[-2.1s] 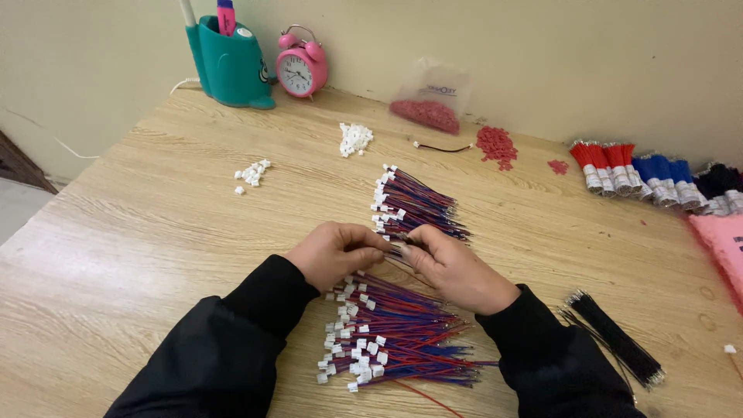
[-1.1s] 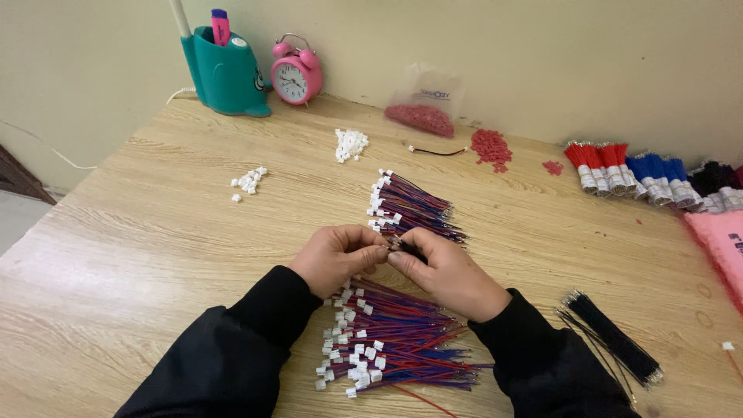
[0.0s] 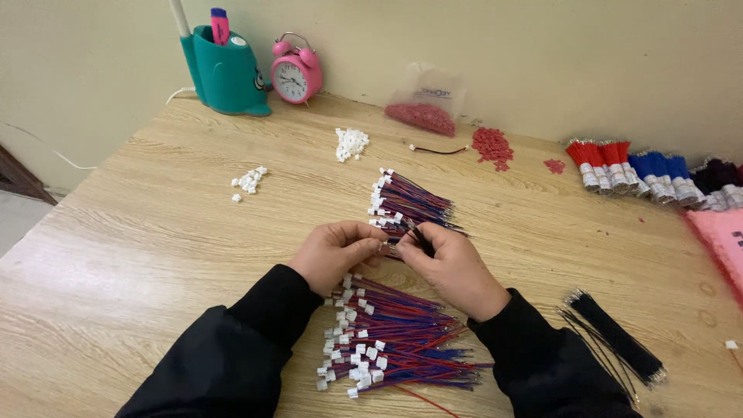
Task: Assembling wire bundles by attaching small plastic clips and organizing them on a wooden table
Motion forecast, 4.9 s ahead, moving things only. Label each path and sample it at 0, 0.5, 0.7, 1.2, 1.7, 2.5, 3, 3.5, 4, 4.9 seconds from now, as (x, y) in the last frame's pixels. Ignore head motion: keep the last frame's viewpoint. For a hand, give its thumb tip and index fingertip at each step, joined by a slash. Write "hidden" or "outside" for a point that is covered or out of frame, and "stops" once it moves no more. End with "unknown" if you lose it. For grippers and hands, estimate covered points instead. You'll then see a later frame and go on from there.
small bunch of black wires: (421, 240) (419, 243) (417, 243) (409, 245) (412, 244) (390, 279) (414, 246) (408, 247) (420, 241) (416, 237)
red and blue wires with white connector: hidden hidden hidden hidden hidden hidden (405, 266) (405, 269) (395, 250) (403, 265)
right hand: (399, 243)/(401, 244) (402, 246)/(402, 250) (401, 248)/(404, 251) (397, 247)/(400, 251) (398, 247)/(402, 250) (385, 288)/(396, 283) (407, 253)/(408, 251) (401, 243)/(396, 251) (403, 244)/(402, 247) (401, 235)/(403, 262)

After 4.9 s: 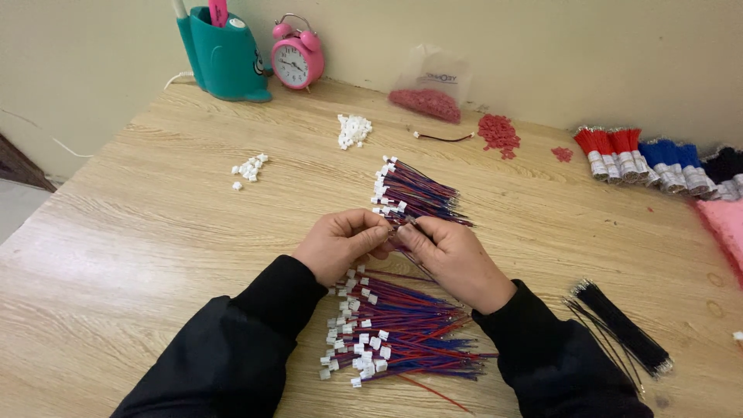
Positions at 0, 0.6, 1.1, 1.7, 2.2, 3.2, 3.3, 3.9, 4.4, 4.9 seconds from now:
small bunch of black wires: (419, 226) (426, 229) (424, 229) (415, 230) (425, 231) (418, 234) (419, 231) (397, 266) (414, 267) (318, 257)
red and blue wires with white connector: (406, 254) (397, 236) (396, 238) (395, 237) (396, 239) (406, 259) (404, 255) (411, 238) (408, 252) hidden
left hand: (387, 230)/(391, 230) (379, 231)/(386, 219) (381, 234)/(386, 224) (378, 227)/(383, 221) (382, 232)/(386, 223) (391, 237)/(392, 224) (389, 235)/(389, 222) (375, 233)/(379, 222) (383, 267)/(389, 258) (302, 322)/(309, 317)
right hand: (404, 224)/(406, 251) (406, 229)/(405, 230) (403, 232)/(405, 231) (405, 235)/(403, 233) (404, 239)/(403, 234) (401, 240)/(403, 239) (403, 242)/(403, 238) (396, 276)/(403, 266) (400, 271)/(403, 272) (310, 264)/(322, 267)

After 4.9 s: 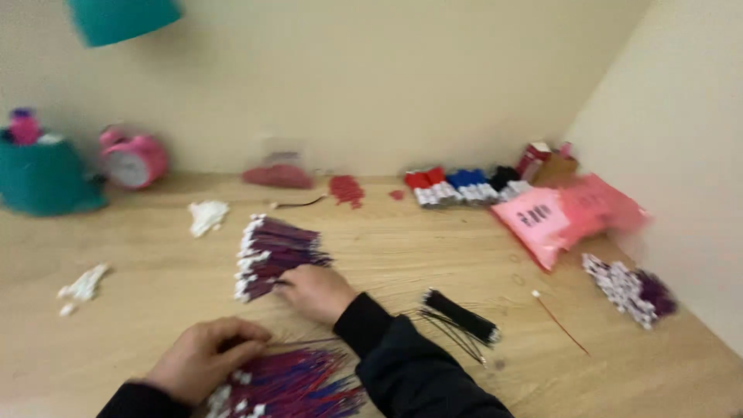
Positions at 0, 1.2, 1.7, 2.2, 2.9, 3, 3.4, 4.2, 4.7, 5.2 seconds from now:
small bunch of black wires: (282, 282) (389, 249) (391, 248) (385, 249) (383, 253) (380, 254) (384, 252) (365, 285) (359, 294) (384, 265)
red and blue wires with white connector: (300, 343) (366, 255) (366, 252) (365, 255) (366, 260) (365, 261) (366, 258) (375, 258) (377, 259) hidden
left hand: (263, 346)/(270, 342) (358, 256)/(359, 253) (352, 253)/(358, 245) (353, 254)/(359, 240) (354, 256)/(359, 243) (354, 258)/(360, 244) (357, 256)/(363, 243) (344, 256)/(350, 242) (345, 251)/(351, 240) (358, 256)/(358, 257)
right hand: (274, 289)/(285, 292) (372, 247)/(370, 253) (375, 254)/(374, 250) (374, 250)/(373, 251) (374, 253)/(373, 255) (372, 255)/(370, 258) (371, 252)/(374, 254) (351, 290)/(359, 292) (356, 308)/(368, 302) (375, 275)/(379, 275)

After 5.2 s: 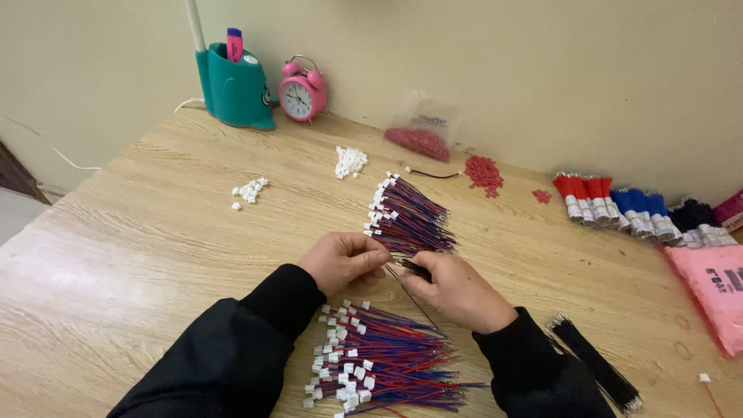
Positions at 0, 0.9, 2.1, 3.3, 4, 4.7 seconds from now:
small bunch of black wires: (414, 268) (414, 250) (417, 254) (392, 294) (412, 253) (418, 252)
red and blue wires with white connector: (410, 294) (406, 273) (399, 261) (406, 262) hidden hidden
left hand: (387, 257)/(387, 258) (388, 259)/(391, 249) (385, 257)/(388, 244) (375, 250)/(376, 231) (383, 254)/(387, 248) (386, 254)/(391, 250)
right hand: (405, 279)/(409, 278) (410, 258)/(403, 267) (407, 260)/(404, 259) (388, 304)/(397, 298) (406, 260)/(402, 257) (409, 251)/(405, 255)

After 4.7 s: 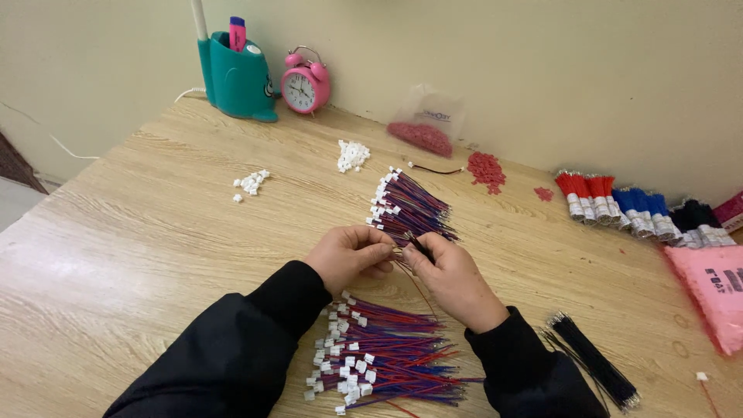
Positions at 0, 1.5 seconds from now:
red and blue wires with white connector: (411, 278) (398, 255)

